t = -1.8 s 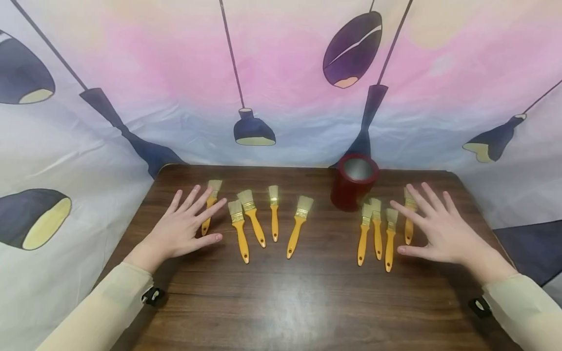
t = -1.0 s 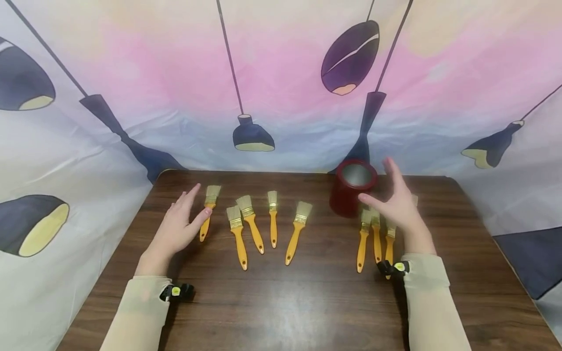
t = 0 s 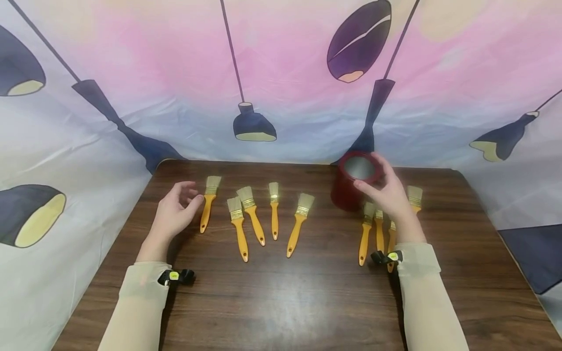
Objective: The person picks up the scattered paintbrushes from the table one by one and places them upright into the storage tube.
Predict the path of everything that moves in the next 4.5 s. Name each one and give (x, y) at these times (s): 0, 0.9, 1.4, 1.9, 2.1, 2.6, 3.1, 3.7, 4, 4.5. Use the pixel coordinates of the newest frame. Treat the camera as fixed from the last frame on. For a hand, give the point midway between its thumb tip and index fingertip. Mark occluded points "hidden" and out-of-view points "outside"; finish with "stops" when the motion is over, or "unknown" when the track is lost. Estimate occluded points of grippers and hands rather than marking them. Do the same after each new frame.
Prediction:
dark red storage tube: (356, 181) (337, 206) (333, 216) stops
yellow-handled paintbrush: (208, 203) (208, 203) (208, 203) (205, 203) (201, 205) (216, 189) (264, 160) (320, 189) (324, 197) (335, 211)
left hand: (189, 190) (197, 199) (198, 201) (196, 203) (193, 207) (210, 187) (259, 161) (314, 182) (317, 191) (314, 186)
right hand: (359, 167) (337, 194) (333, 204) stops

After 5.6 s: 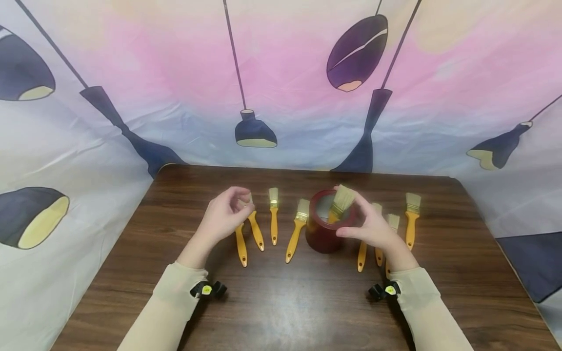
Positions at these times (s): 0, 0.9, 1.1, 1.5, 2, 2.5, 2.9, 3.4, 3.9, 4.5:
yellow-handled paintbrush: (239, 233) (237, 232) (228, 225) (217, 220) (215, 219) (212, 216) (216, 202) (226, 193) (257, 168) (297, 171)
left hand: (243, 200) (227, 221) (219, 217) (208, 215) (208, 218) (205, 215) (208, 204) (219, 191) (251, 166) (289, 169)

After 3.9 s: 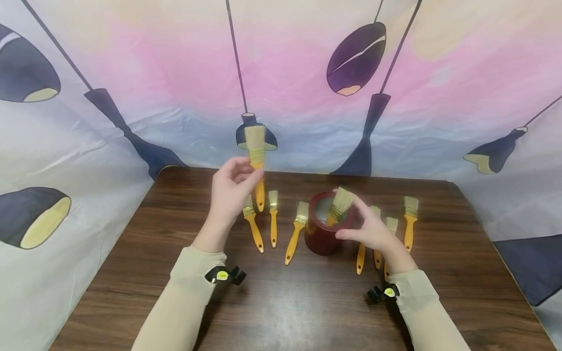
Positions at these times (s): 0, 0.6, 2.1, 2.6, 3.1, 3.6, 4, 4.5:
yellow-handled paintbrush: (258, 170) (297, 173) (326, 212) stops
left hand: (251, 167) (289, 171) (312, 196) (305, 194) (270, 187) (241, 202) (238, 208) (242, 214)

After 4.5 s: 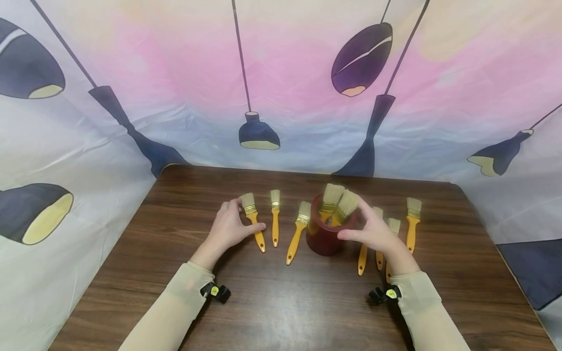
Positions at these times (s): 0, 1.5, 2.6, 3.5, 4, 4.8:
yellow-handled paintbrush: (255, 221) (241, 219) (251, 198) (312, 179) (321, 197) (329, 213)
left hand: (244, 213) (234, 221) (246, 193) (304, 172) (314, 191) (317, 198)

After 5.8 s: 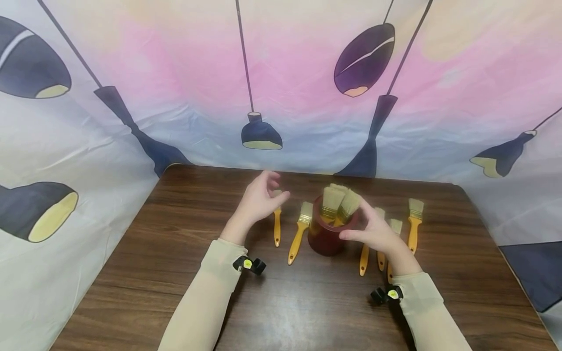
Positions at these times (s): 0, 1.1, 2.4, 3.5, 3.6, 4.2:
narrow yellow-handled paintbrush: (278, 217) (277, 216) (263, 207) (274, 181) (276, 179) (310, 186)
left hand: (277, 185) (269, 204) (259, 204) (265, 176) (266, 172) (300, 180)

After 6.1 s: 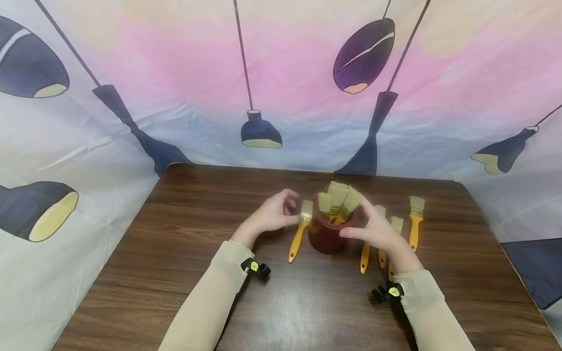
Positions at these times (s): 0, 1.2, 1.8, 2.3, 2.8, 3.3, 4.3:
yellow-handled paintbrush: (300, 229) (286, 211) (288, 190) (291, 173) (310, 180) (320, 195) (331, 212)
left hand: (294, 209) (281, 212) (283, 191) (285, 174) (304, 177) (314, 189) (317, 199)

